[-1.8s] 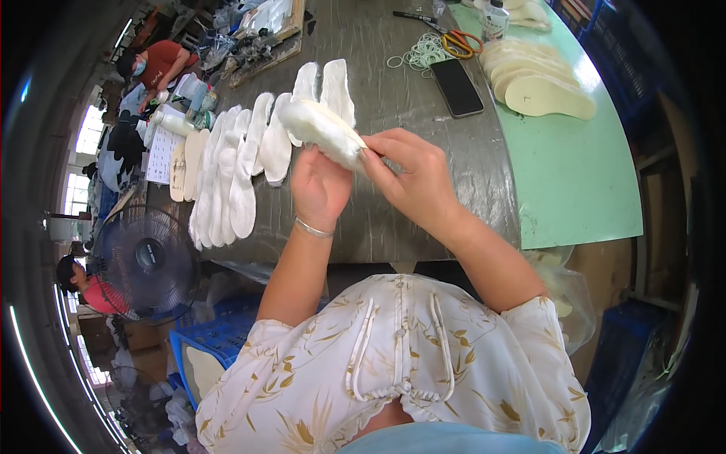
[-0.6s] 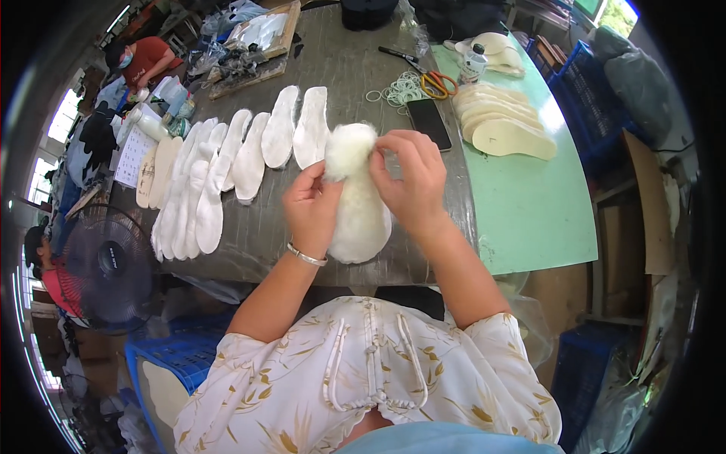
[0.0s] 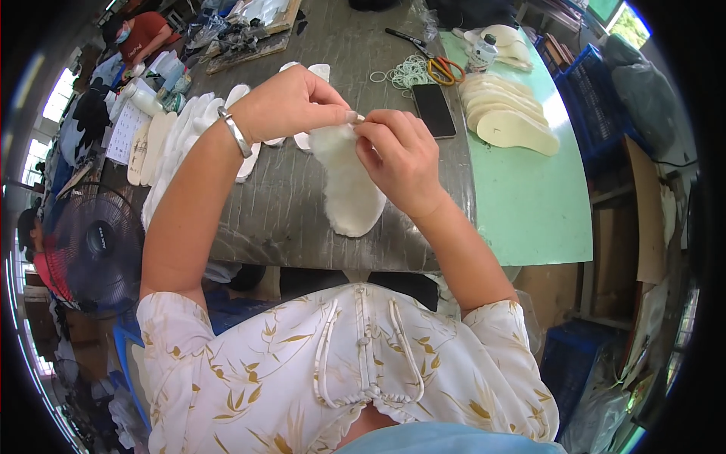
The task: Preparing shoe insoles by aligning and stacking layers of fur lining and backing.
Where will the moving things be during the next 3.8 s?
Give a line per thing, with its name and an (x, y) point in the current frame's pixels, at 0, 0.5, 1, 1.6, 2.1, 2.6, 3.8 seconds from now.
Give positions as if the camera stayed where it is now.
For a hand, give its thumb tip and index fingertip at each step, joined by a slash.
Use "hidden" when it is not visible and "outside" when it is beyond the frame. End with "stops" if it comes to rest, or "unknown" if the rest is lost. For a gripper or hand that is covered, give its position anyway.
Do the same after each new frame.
white fur insole with cream backing: (346, 176) (339, 168) (367, 177) (367, 178) (368, 176) (354, 156) (345, 158)
left hand: (346, 116)/(343, 119) (334, 100)/(326, 111) (364, 103)/(365, 119) (374, 108)/(365, 118) (371, 99)/(371, 130) (331, 131)/(346, 118) (306, 137)/(321, 112)
right hand: (362, 142)/(365, 133) (341, 199)/(348, 199) (375, 141)/(376, 121) (379, 145)/(382, 129) (396, 130)/(381, 113) (385, 136)/(388, 101) (348, 123)/(361, 121)

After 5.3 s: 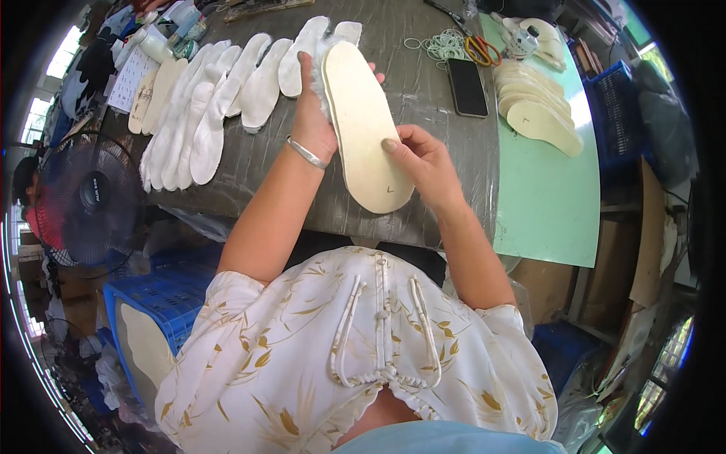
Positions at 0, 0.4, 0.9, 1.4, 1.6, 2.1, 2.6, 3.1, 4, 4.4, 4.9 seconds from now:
white fur insole with cream backing: (363, 125) (375, 125) (383, 140) (383, 149) (381, 148) (384, 153) (376, 152) (361, 121) (390, 115) (393, 127) (399, 124)
left hand: (301, 54)/(360, 57) (328, 72)/(350, 73) (346, 81)/(367, 79) (384, 71)/(388, 86) (389, 68)/(393, 78) (392, 81)/(400, 94) (396, 70)/(392, 88) (347, 32)/(348, 49) (429, 25)/(424, 45) (440, 34)/(431, 51) (436, 39)/(437, 58)
right hand: (387, 143)/(382, 139) (394, 149)/(393, 141) (400, 94)/(393, 73) (404, 102)/(398, 88) (409, 112)/(405, 103) (418, 106)/(416, 90) (415, 110)/(411, 105) (411, 212)/(402, 205) (443, 89)/(439, 75) (449, 85)/(448, 71) (452, 97)/(453, 81)

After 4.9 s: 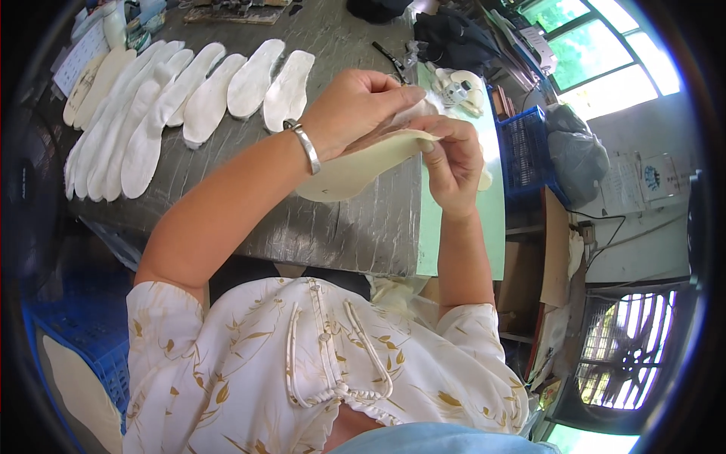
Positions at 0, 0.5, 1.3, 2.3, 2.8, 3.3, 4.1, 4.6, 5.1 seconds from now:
white fur insole with cream backing: (370, 159) (377, 151) (377, 172) (321, 185) (337, 223) (327, 223) (328, 223) (329, 233) (330, 238)
left hand: (418, 95)/(409, 108) (424, 86)/(412, 101) (344, 124)/(373, 156) (245, 150)/(242, 136) (316, 210)/(318, 210) (314, 211)/(316, 212) (328, 211)/(317, 215) (323, 210)/(321, 207) (311, 226)/(302, 217)
right hand: (422, 144)/(428, 132) (434, 141)/(442, 128) (457, 154)/(466, 143) (373, 206)/(358, 188) (360, 226)/(357, 210) (347, 225)/(342, 214) (345, 229)/(340, 216) (338, 223)/(336, 216) (338, 224)/(335, 217)

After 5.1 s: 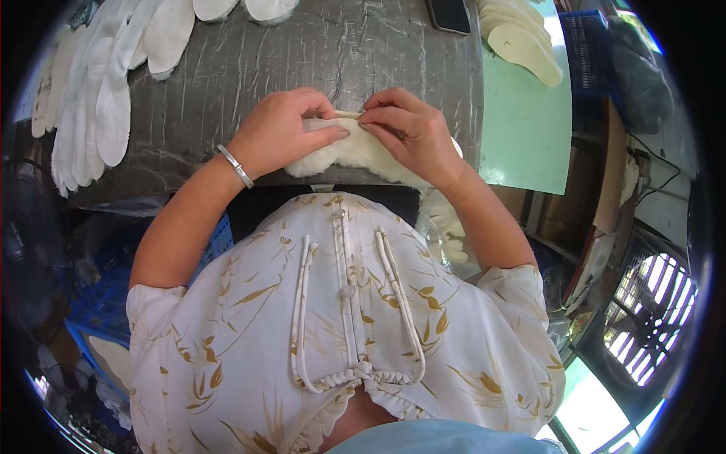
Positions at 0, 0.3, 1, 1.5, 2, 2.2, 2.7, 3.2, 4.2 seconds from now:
white fur insole with cream backing: (363, 148) (364, 151) (358, 150) (357, 148) (359, 141) (357, 128) (358, 135) (358, 143) (359, 152)
left hand: (335, 134)/(322, 124) (321, 136)/(312, 136) (318, 146)/(313, 146) (321, 146)/(317, 145) (325, 134)/(322, 130) (324, 116)/(318, 113) (300, 113)/(294, 113) (300, 127)/(293, 123) (293, 138)/(288, 139)
right hand: (373, 127)/(367, 119) (394, 134)/(386, 116) (395, 162)/(384, 144) (388, 147)/(393, 139) (391, 151)/(393, 142) (384, 134)/(385, 120) (399, 130)/(398, 119) (398, 130)/(402, 129) (405, 139)/(405, 133)

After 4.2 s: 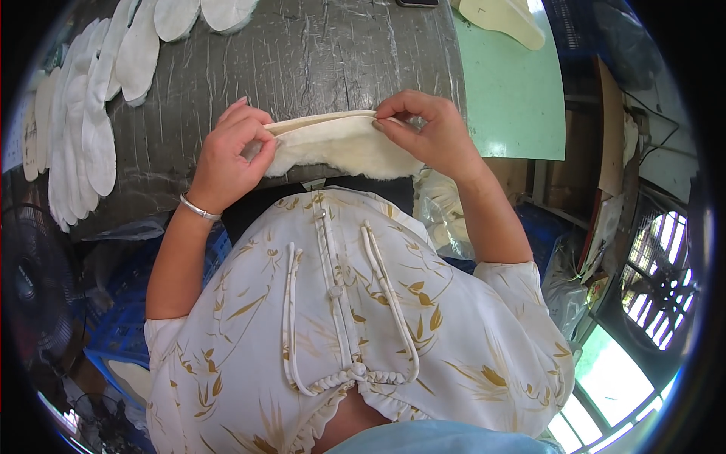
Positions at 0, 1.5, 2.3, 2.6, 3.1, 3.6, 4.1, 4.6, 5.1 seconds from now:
white fur insole with cream backing: (337, 143) (333, 113) (291, 74) (306, 83) (319, 114) (314, 113) (315, 116) (304, 118) (300, 120)
left hand: (270, 140)/(264, 141) (234, 115)/(231, 110) (214, 78)/(228, 86) (231, 91)/(230, 93) (248, 134)/(248, 128) (252, 136)/(250, 132) (256, 140)/(252, 139) (255, 126)/(249, 126) (253, 128)/(250, 125)
right hand: (383, 123)/(382, 116) (413, 111)/(407, 104) (388, 34)/(371, 37) (403, 62)/(388, 56) (366, 98)/(360, 84) (358, 95)/(362, 88) (361, 95)/(368, 89) (346, 110)/(339, 94) (346, 119)/(346, 107)

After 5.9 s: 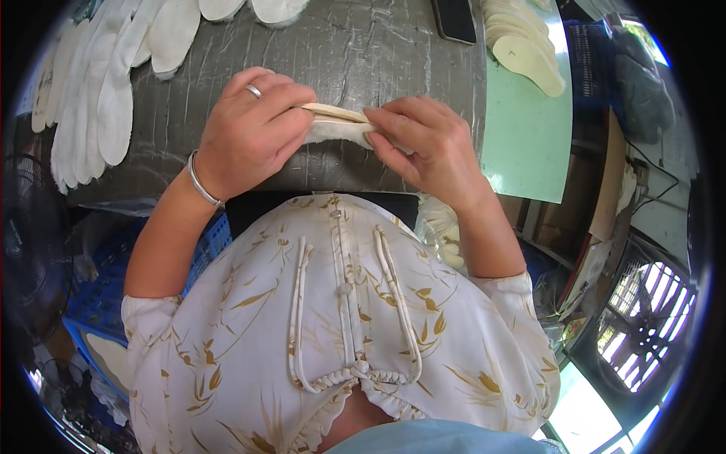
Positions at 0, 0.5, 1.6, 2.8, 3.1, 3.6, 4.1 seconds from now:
white fur insole with cream backing: (338, 125) (336, 124) (331, 128) (335, 113) (298, 67) (275, 66) (302, 90)
left hand: (304, 126)/(299, 123) (301, 118)/(301, 114) (314, 116)/(310, 117) (305, 112)/(262, 56) (321, 144)/(301, 68) (301, 97)/(294, 65) (309, 84)/(308, 57)
right hand: (377, 135)/(374, 118) (373, 125)/(367, 108) (351, 118)/(353, 108) (371, 100)/(373, 92) (351, 62)/(349, 51) (320, 51)/(330, 36) (335, 79)/(337, 56)

